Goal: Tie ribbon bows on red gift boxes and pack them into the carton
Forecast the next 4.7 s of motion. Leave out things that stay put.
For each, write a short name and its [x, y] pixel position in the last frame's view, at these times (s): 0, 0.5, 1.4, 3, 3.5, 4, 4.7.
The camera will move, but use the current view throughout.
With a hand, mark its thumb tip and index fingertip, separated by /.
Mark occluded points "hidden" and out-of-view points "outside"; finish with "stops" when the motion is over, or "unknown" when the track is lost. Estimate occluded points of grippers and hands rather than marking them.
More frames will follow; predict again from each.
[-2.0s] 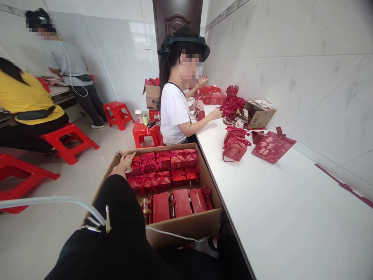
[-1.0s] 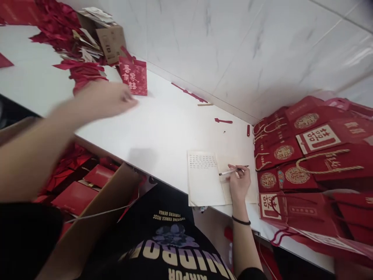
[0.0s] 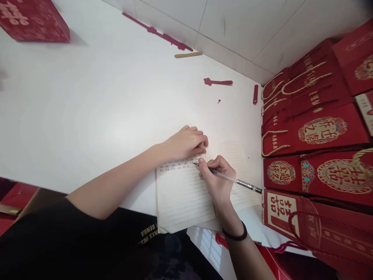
clear pen with black grip: [228, 178] [228, 175] [231, 176] hidden [245, 176] [190, 196] [195, 184]
small red gift box with ribbon: hidden hidden hidden outside outside [127, 178] [134, 174]
left hand: [205, 150]/[204, 150] [204, 159]/[205, 150] [205, 159]/[205, 150] unknown

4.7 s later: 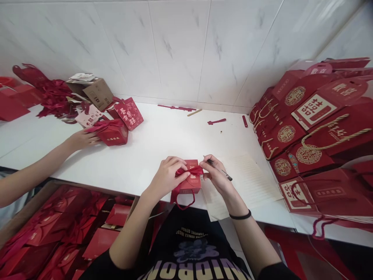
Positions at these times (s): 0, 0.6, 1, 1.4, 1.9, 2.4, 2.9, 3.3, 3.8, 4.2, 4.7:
clear pen with black grip: [220, 170] [227, 188] [227, 207] [232, 197] [198, 185] [198, 186] [215, 190] [219, 182] [239, 171] [254, 174] [255, 180]
left hand: [187, 172]/[186, 172] [186, 172]/[186, 171] [186, 171]/[186, 172] [179, 173]/[182, 167] [177, 171]/[178, 173] [178, 170]/[179, 170] [178, 170]/[179, 166] [186, 170]/[187, 171] [186, 172]/[186, 172] [182, 173]/[181, 168] [161, 161]/[158, 161]
right hand: [200, 162]/[204, 163] [209, 171]/[216, 174] [208, 189]/[218, 193] [215, 182]/[221, 182] [190, 174]/[187, 172] [190, 174]/[189, 173] [203, 173]/[204, 170] [202, 168]/[206, 170] [218, 155]/[224, 156] [243, 161]/[246, 160] [228, 168]/[225, 162]

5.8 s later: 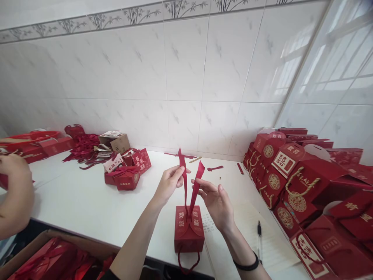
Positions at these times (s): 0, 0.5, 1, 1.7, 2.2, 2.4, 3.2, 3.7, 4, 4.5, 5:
left hand: [185, 167]/[190, 175] [183, 203]/[183, 207] [186, 219]/[186, 224] [186, 219]/[187, 221] [186, 218]/[187, 220] [185, 217]/[186, 219] [150, 203]/[152, 203] [142, 205]/[147, 210] [139, 204]/[142, 209] [166, 215]/[168, 212] [179, 219]/[175, 227]
right hand: [218, 183]/[197, 181] [198, 214]/[197, 219] [196, 219]/[196, 224] [196, 218]/[196, 221] [195, 223]/[196, 225] [195, 222]/[197, 226] [197, 219]/[199, 223] [214, 198]/[214, 207] [229, 198]/[231, 207] [222, 207]/[231, 215] [203, 218]/[203, 221]

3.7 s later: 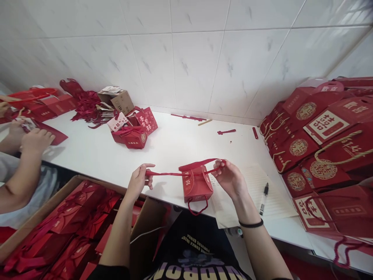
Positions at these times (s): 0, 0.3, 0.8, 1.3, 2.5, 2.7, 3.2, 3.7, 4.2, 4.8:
left hand: [148, 162]/[153, 167] [145, 161]/[149, 166] [172, 172]/[174, 169] [184, 176]/[181, 181] [189, 170]/[184, 179] [190, 171]/[186, 179] [189, 171]/[184, 179] [172, 162]/[166, 170] [163, 153]/[164, 159] [190, 141]/[192, 136]
right hand: [224, 160]/[223, 168] [240, 161]/[240, 168] [229, 167]/[237, 175] [209, 177]/[209, 179] [211, 170]/[214, 180] [212, 168]/[215, 177] [213, 164]/[217, 180] [209, 172]/[213, 182] [242, 162]/[239, 172] [219, 140]/[214, 138]

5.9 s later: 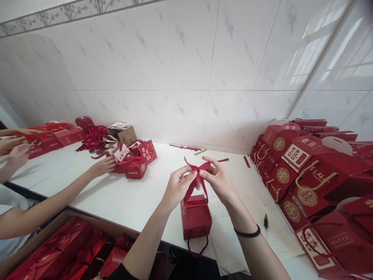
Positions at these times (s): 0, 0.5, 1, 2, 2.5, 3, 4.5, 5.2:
left hand: [197, 171]/[199, 177] [194, 167]/[195, 170] [195, 184]/[203, 181] [197, 184]/[202, 182] [193, 180]/[194, 180] [174, 186]/[173, 187] [149, 214]/[149, 212] [177, 166]/[174, 170]
right hand: [197, 170]/[201, 159] [204, 191]/[205, 179] [197, 187]/[197, 181] [205, 174]/[212, 163] [210, 170]/[214, 175] [227, 179]/[233, 187] [241, 201]/[245, 207] [214, 159]/[215, 166]

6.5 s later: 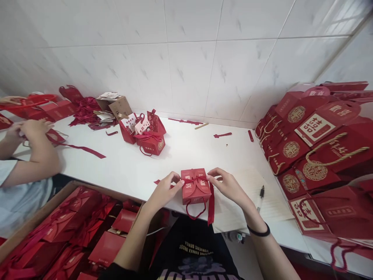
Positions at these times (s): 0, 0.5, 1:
left hand: [184, 181]/[183, 182] [185, 180]/[178, 189] [182, 181]/[178, 190]
right hand: [207, 174]/[207, 177] [205, 178]/[212, 184] [207, 179]/[212, 186]

